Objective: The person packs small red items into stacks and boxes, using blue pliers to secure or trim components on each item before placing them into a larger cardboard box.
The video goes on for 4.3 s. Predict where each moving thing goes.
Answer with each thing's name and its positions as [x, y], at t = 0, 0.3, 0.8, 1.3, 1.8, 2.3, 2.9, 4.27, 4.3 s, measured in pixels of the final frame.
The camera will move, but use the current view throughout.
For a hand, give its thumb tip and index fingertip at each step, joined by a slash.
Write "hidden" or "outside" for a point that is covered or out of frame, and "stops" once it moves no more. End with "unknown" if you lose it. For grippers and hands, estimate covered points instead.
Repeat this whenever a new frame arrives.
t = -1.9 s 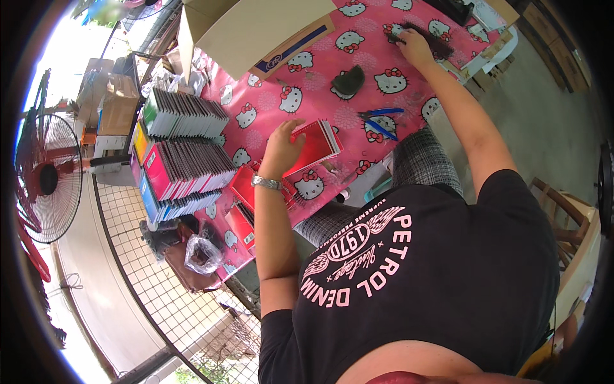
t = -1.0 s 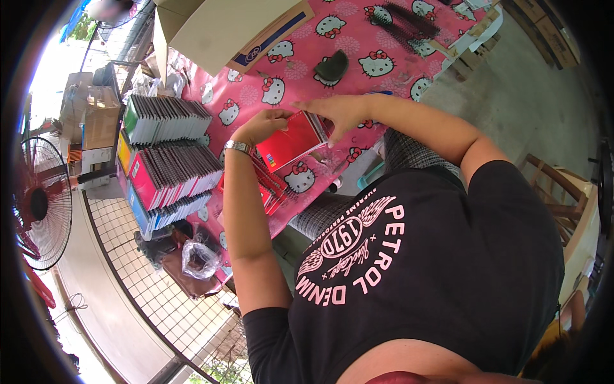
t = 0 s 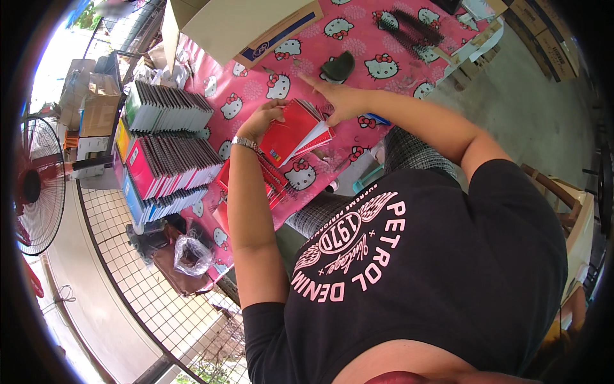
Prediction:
dark green rubber pad: [338, 67] [338, 67] [338, 67] [338, 67] [338, 67] [338, 67] hidden [300, 105] [302, 106]
red notebook: [289, 132] [270, 124] [296, 127] [300, 127] [295, 126] [295, 126] [290, 131] stops
left hand: [281, 117]/[287, 104] [251, 128]/[244, 116] [315, 147]/[303, 129] [312, 146]/[315, 137] [295, 128]/[289, 114] [301, 124]/[295, 113] [310, 130]/[305, 121] [291, 136]/[282, 124] [289, 135]/[279, 124]
right hand: [326, 123]/[298, 76] [308, 120]/[308, 88] [312, 122]/[313, 92] [328, 98]/[324, 90] [323, 105]/[311, 98] [326, 116]/[311, 109] [320, 76]/[317, 55] [315, 116]/[290, 114] [314, 115]/[287, 115]

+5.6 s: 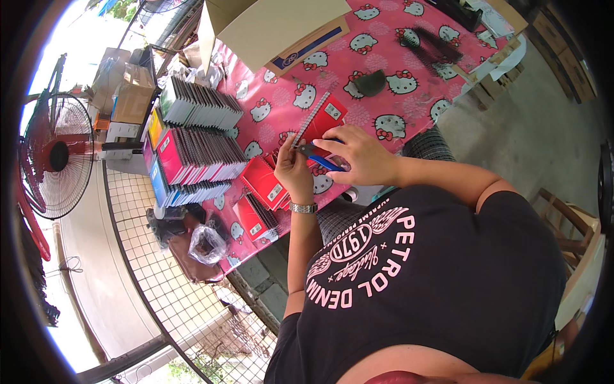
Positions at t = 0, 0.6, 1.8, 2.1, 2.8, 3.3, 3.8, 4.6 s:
blue-handled pliers: [319, 158] [376, 118] [398, 107] stops
red notebook: [318, 127] [258, 173] [263, 178] stops
black spiral coil: hidden hidden hidden [397, 52] [338, 128] stops
left hand: [299, 145]/[294, 134] [253, 191]/[249, 192] [318, 138]/[312, 126] [321, 139]/[316, 128] [324, 139]/[318, 131] stops
right hand: [335, 173]/[319, 141] [376, 133]/[373, 111] [352, 112]/[342, 104] [388, 51]/[380, 46] [343, 128]/[329, 123] [346, 121]/[334, 118] [344, 125]/[329, 123] [349, 126]/[335, 123]

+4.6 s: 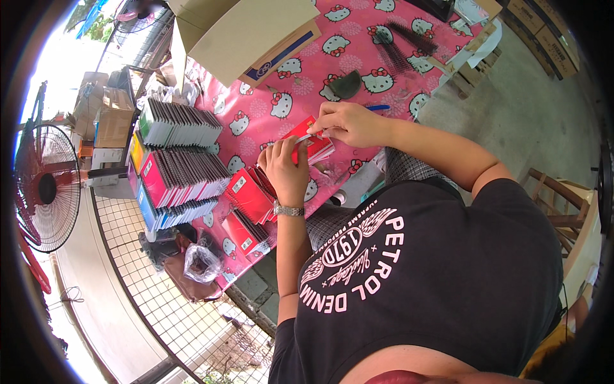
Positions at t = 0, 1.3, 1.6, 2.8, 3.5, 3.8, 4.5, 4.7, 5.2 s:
blue-handled pliers: [377, 108] [377, 108] [377, 108] [377, 108] [377, 108] [377, 108] [316, 160] [293, 167] [298, 175]
dark green rubber pad: [345, 84] [310, 130] [308, 118] [280, 135] [273, 139] [334, 80] [340, 81] stops
red notebook: [296, 142] [297, 150] [299, 147] [295, 143] [293, 144] [298, 140] [294, 137] [293, 133] [271, 142]
black spiral coil: [317, 132] [326, 137] [323, 133] [305, 136] [290, 142] [290, 131] [283, 128] [285, 127] [270, 137]
left hand: [305, 142]/[297, 139] [309, 149]/[297, 141] [302, 149]/[291, 141] [286, 149]/[272, 145] [284, 150]/[268, 146] [273, 150]/[268, 149] [270, 151]/[269, 149] [272, 154]/[269, 150] [257, 167]/[251, 162]
right hand: [328, 131]/[313, 130] [325, 131]/[299, 129] [323, 130]/[296, 127] [293, 134]/[276, 135] [284, 135]/[275, 133] [329, 93]/[325, 71] [328, 171]/[313, 141] [309, 181]/[291, 154] [299, 175]/[284, 164]

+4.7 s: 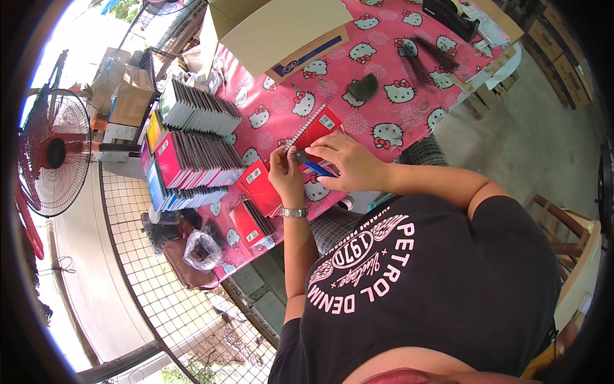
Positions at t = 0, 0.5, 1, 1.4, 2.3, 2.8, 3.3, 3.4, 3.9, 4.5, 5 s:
blue-handled pliers: [312, 163] [315, 172] [384, 127] stops
red notebook: [313, 132] [291, 138] [265, 185] [262, 187] hidden hidden hidden hidden hidden hidden hidden
bunch of red spiral notebooks: [262, 189] [262, 189] [262, 189] [267, 187] [296, 140] [316, 117] [291, 136] [251, 159] [231, 233] [241, 225] [246, 226]
black spiral coil: [306, 125] [291, 132] hidden hidden hidden hidden hidden hidden hidden hidden hidden
left hand: [291, 150]/[288, 146] [274, 161]/[270, 154] [259, 178]/[237, 166] [251, 182]/[247, 183] [281, 140]/[265, 126] [328, 136]/[291, 114] [328, 142]/[294, 124] [291, 154]/[274, 138] [221, 218]/[229, 225] [232, 216]/[232, 226] [270, 182]/[262, 179]
right hand: [325, 179]/[311, 150] [317, 171]/[303, 160] [338, 146]/[330, 126] [269, 193]/[280, 169] [290, 150]/[286, 87] [326, 145]/[318, 88] [326, 153]/[310, 108] [301, 163]/[286, 121] [233, 230]/[250, 215] [239, 206]/[245, 187] [284, 183]/[294, 173]

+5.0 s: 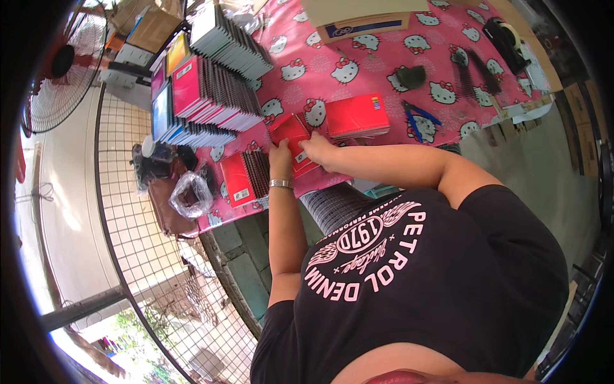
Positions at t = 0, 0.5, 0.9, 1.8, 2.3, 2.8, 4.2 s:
bunch of red spiral notebooks: [294, 144] [293, 101] [382, 81] [385, 89] [358, 91] [228, 169] [242, 164]
left hand: [293, 133]/[283, 128] [276, 119]/[264, 100] [366, 101]/[345, 65] [370, 110]/[357, 86] [357, 115]/[337, 84] [214, 162]/[222, 164] [203, 146]/[196, 140]
right hand: [307, 138]/[318, 133] [297, 118]/[303, 83] [375, 110]/[393, 46] [381, 123]/[399, 57] [373, 118]/[367, 74] [230, 167]/[248, 162] [467, 55]/[472, 53]

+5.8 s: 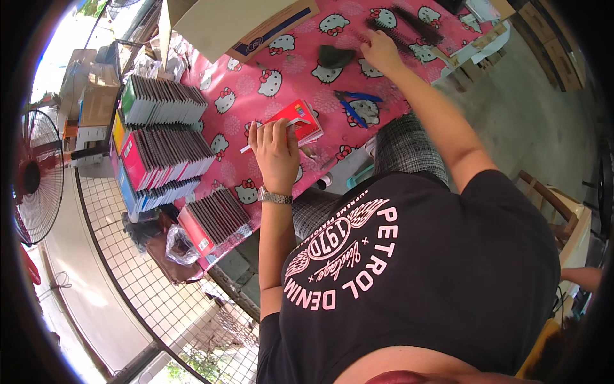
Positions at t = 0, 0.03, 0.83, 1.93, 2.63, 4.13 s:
dark green rubber pad: [336, 57] [336, 57] [336, 57] [294, 80] [287, 105] [290, 75]
black spiral coil: [372, 38] [364, 42] [305, 112] hidden [291, 123] [276, 125]
left hand: [289, 129]/[284, 120] [289, 129]/[284, 121] [287, 125]/[284, 118] [292, 132]/[279, 126] [273, 139]/[260, 130] [263, 138]/[254, 130]
right hand: [357, 49]/[354, 42] [351, 52]/[346, 45] [312, 114]/[296, 111] [306, 91]/[291, 80] [301, 98]/[276, 106] [294, 86]/[286, 76]

